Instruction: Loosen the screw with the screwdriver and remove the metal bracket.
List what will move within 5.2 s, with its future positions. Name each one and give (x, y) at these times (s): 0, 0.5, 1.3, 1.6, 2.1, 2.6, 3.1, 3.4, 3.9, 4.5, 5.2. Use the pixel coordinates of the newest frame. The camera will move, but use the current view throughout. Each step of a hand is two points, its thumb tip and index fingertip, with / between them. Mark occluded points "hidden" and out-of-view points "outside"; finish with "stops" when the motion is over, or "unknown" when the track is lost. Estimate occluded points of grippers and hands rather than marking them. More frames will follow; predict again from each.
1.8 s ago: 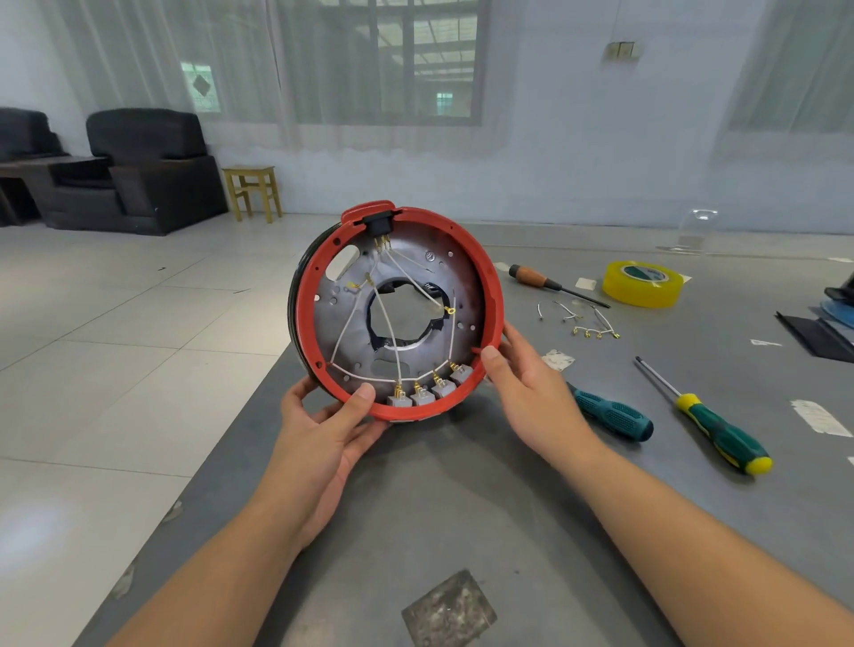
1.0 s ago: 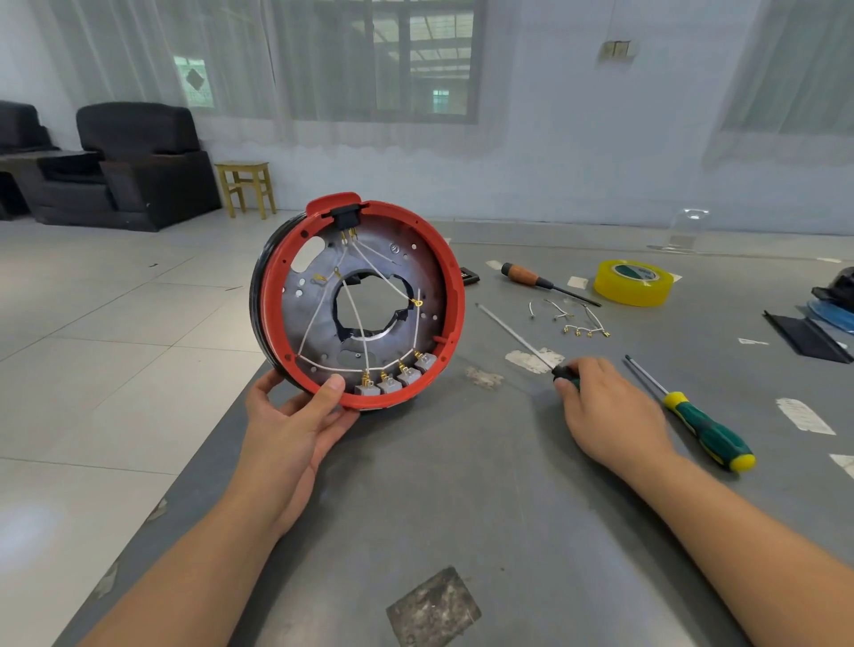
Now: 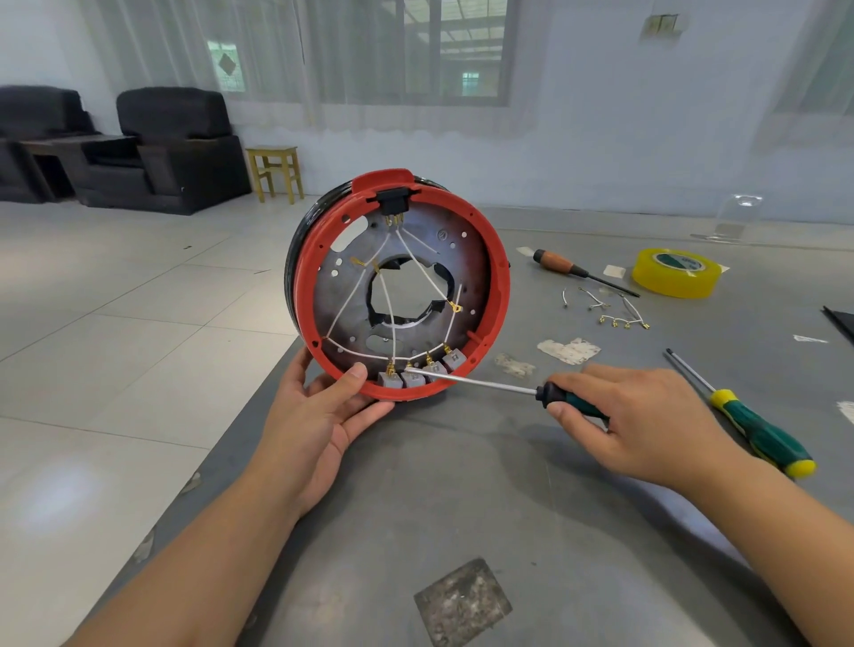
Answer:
round red and black appliance base: (398, 287) (404, 287) (392, 282) (382, 280) (373, 277) (371, 279) (372, 281) (375, 282) (400, 289) (409, 290) (414, 288)
teal and black screwdriver: (536, 391) (531, 397) (523, 403) (517, 403) (512, 399) (511, 404) (561, 354) (592, 356) (608, 371) stops
white wire with brass ring terminal: (391, 312) (397, 315) (378, 310) (368, 312) (347, 307) (304, 367) (303, 366) (305, 366) (327, 371) (334, 382) (350, 365)
left hand: (365, 374)/(342, 340) (367, 374)/(341, 335) (361, 369)/(342, 335) (356, 366)/(336, 336) (349, 361)/(327, 335) (350, 361)/(331, 341) (350, 360)/(330, 341) (353, 359)/(330, 337) (369, 363)/(345, 340) (375, 365)/(346, 340) (379, 368)/(351, 342)
right hand: (556, 405)/(542, 387) (550, 405)/(533, 389) (543, 415)/(526, 399) (540, 417)/(526, 399) (536, 412)/(532, 394) (530, 419)/(522, 397) (576, 366)/(574, 356) (598, 362)/(612, 362) (610, 370)/(628, 379) (444, 361)/(444, 359) (383, 362)/(364, 363)

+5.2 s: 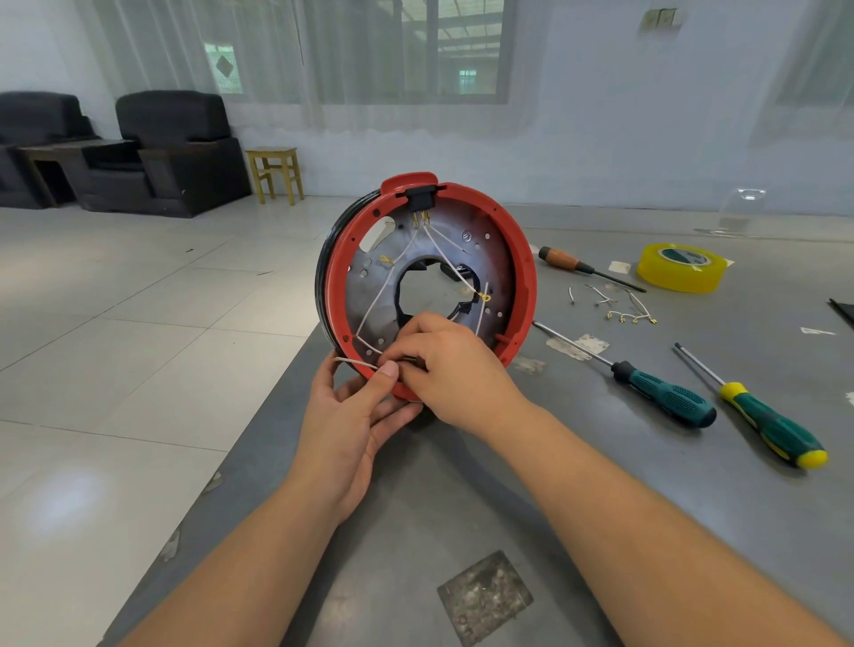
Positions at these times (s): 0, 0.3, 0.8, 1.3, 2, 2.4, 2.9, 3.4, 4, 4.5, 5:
round red and black appliance base: (426, 287) (425, 287) (411, 292) (429, 327) (429, 369) (430, 372) (430, 372) (430, 372) (430, 372) (430, 372) (430, 356)
white wire with brass ring terminal: (366, 364) (361, 367) (415, 303) (438, 348) (431, 345) (431, 339) (390, 347) (392, 351) (407, 356) (424, 347) (575, 280)
left hand: (394, 366)/(365, 342) (393, 366)/(364, 340) (381, 350)/(358, 347) (380, 348)/(364, 382) (373, 359)/(353, 437) (388, 357)/(362, 319) (371, 336)/(405, 337) (372, 337)/(409, 338) (352, 333)/(380, 337) (383, 333)/(404, 333) (481, 399)/(470, 376)
right hand: (397, 361)/(379, 362) (398, 367)/(379, 367) (442, 313)/(430, 312) (463, 348)/(458, 347) (459, 352)/(457, 359) (462, 344)/(452, 344) (448, 348)/(440, 349) (456, 340)/(457, 345) (457, 350)/(450, 353) (470, 340)/(469, 340) (595, 303)/(585, 309)

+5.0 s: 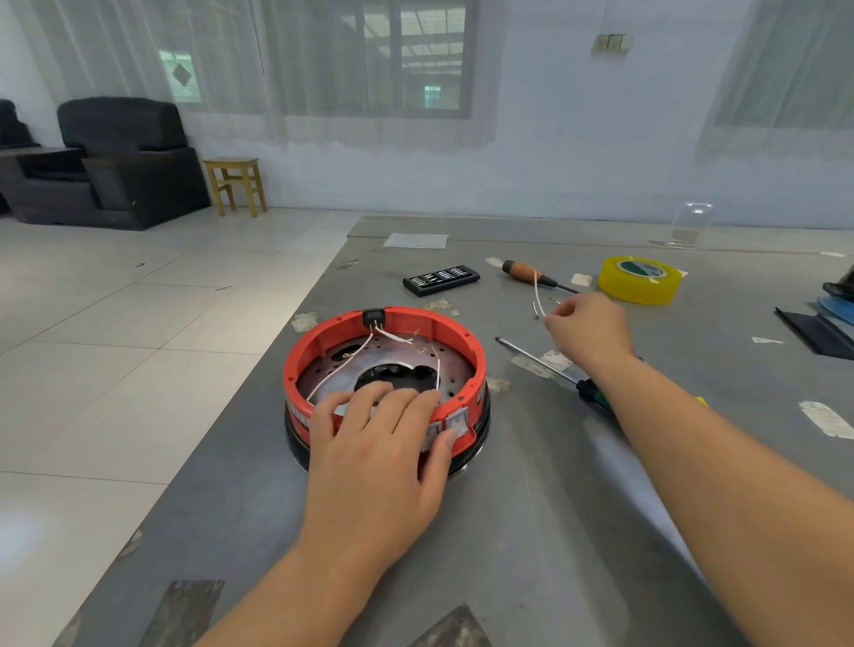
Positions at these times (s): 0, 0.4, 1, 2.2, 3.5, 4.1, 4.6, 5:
round red and black appliance base: (386, 384) (385, 380) (383, 380) (387, 348) (374, 294) (365, 297) (347, 293) (309, 285)
teal and black screwdriver: (583, 387) (583, 387) (583, 387) (583, 387) (583, 387) (583, 387) (572, 375) (519, 383)
left hand: (442, 430)/(430, 404) (440, 427)/(427, 398) (439, 426)/(426, 398) (394, 441)/(402, 408) (400, 392)/(373, 359) (391, 399)/(343, 369) (377, 386)/(318, 363) (342, 377)/(295, 353)
right hand: (558, 319)/(548, 325) (563, 309)/(566, 305) (545, 304)/(548, 308) (469, 367)/(480, 358) (440, 361)/(465, 318) (571, 393)/(577, 375) (580, 388)/(568, 371) (517, 393)/(509, 381)

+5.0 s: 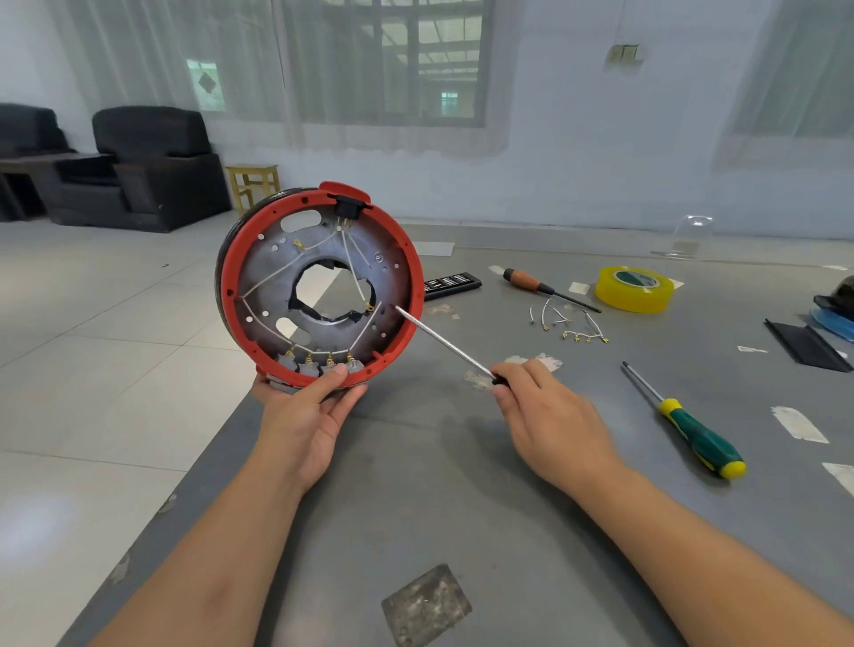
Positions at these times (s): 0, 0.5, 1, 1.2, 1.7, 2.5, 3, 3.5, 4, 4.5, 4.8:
round red and black appliance base: (320, 289) (347, 293) (360, 294) (356, 294) (365, 293) (335, 292) (364, 288) (372, 295) stops
teal and black screwdriver: (496, 378) (482, 393) (476, 391) (469, 386) (463, 392) (450, 396) (476, 390) (472, 396) (466, 391) (470, 389) (473, 395)
left hand: (347, 370)/(306, 349) (363, 386)/(318, 347) (367, 389)/(322, 349) (365, 387)/(317, 348) (366, 389)/(321, 348) (354, 381)/(322, 354) (363, 390)/(342, 353) stops
right hand: (499, 388)/(494, 378) (498, 403)/(483, 386) (493, 394)/(470, 378) (482, 386)/(456, 367) (475, 390)/(453, 366) (469, 412)/(452, 386) (494, 390)/(467, 378) (488, 397)/(460, 377) (499, 400)/(481, 378) (506, 402)/(484, 376) (497, 400)/(472, 385)

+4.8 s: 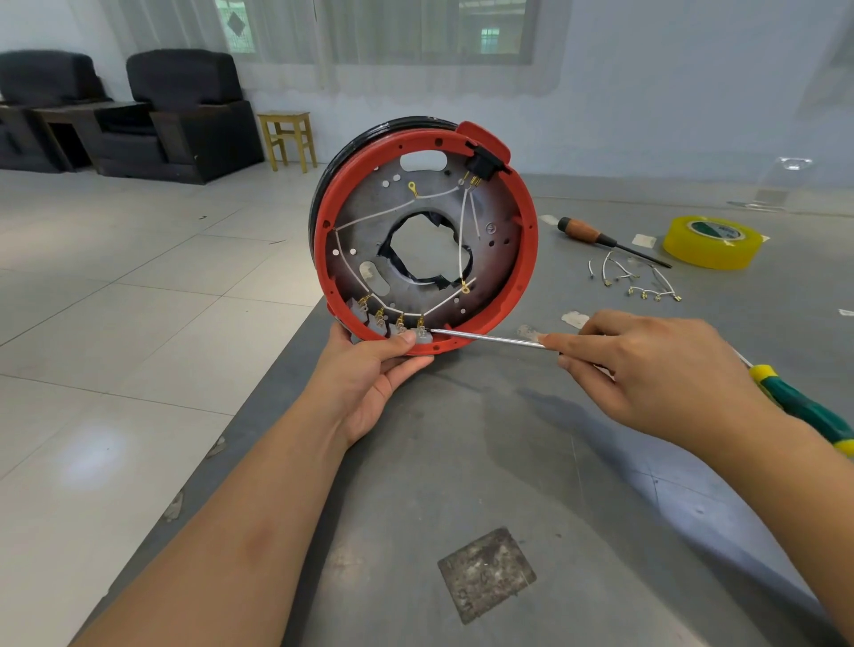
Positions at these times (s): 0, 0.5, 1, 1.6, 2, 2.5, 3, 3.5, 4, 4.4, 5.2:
round red and black appliance base: (424, 236) (432, 236) (429, 236) (413, 233) (395, 233) (386, 231) (387, 232) (389, 229) (379, 232) (389, 235) (407, 240)
teal and black screwdriver: (556, 348) (555, 346) (552, 347) (537, 355) (523, 362) (504, 366) (518, 366) (535, 356) (513, 365) (519, 357) (520, 347)
left hand: (416, 343)/(387, 304) (419, 344)/(388, 303) (417, 344)/(385, 302) (412, 339)/(377, 299) (406, 335)/(372, 302) (404, 332)/(376, 307) (388, 332)/(385, 323) (377, 310)/(379, 304) (376, 327)/(371, 318) (374, 330)/(368, 315) (382, 333)/(357, 298)
right hand: (568, 357)/(537, 339) (568, 350)/(539, 335) (560, 351)/(533, 335) (547, 364)/(526, 341) (536, 379)/(523, 352) (513, 386)/(503, 356) (527, 377)/(511, 351) (544, 364)/(522, 344) (531, 385)/(521, 359) (555, 376)/(537, 344) (557, 359)/(535, 341)

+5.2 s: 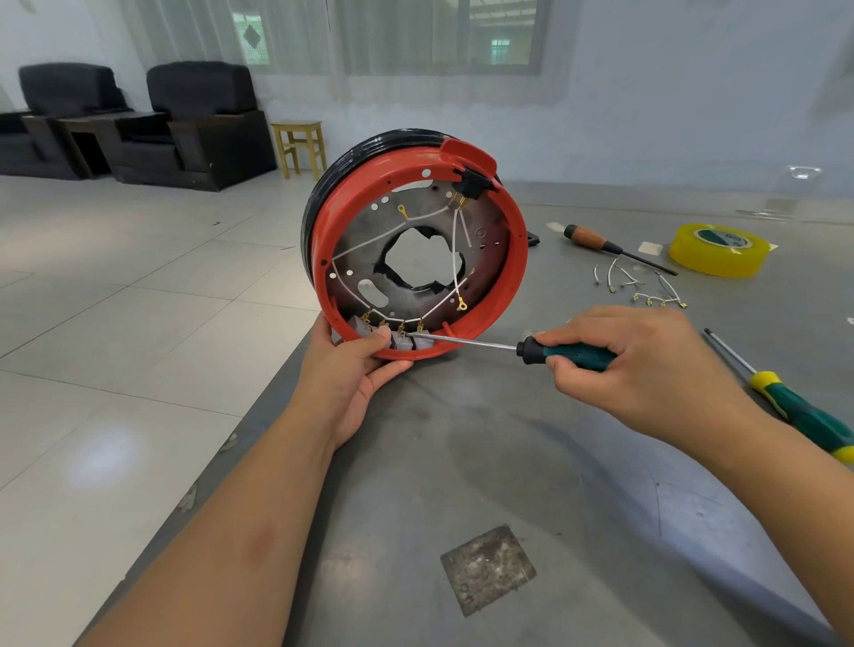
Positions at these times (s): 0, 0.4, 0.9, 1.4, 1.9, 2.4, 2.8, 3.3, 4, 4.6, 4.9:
round red and black appliance base: (415, 245) (392, 241) (371, 238) (395, 240) (390, 241) (397, 241) (418, 244) (379, 238) (395, 236) (393, 240) (383, 238)
teal and black screwdriver: (523, 350) (510, 360) (497, 366) (519, 353) (511, 359) (516, 351) (523, 347) (501, 363) (522, 346) (514, 353) (506, 359)
right hand: (559, 361)/(538, 344) (545, 379)/(531, 356) (530, 385)/(517, 365) (551, 362)/(535, 347) (550, 370)/(533, 353) (555, 366)/(535, 345) (560, 358)/(540, 344) (541, 375)/(527, 359) (556, 355)/(541, 343) (550, 364)/(534, 350) (552, 367)/(536, 354)

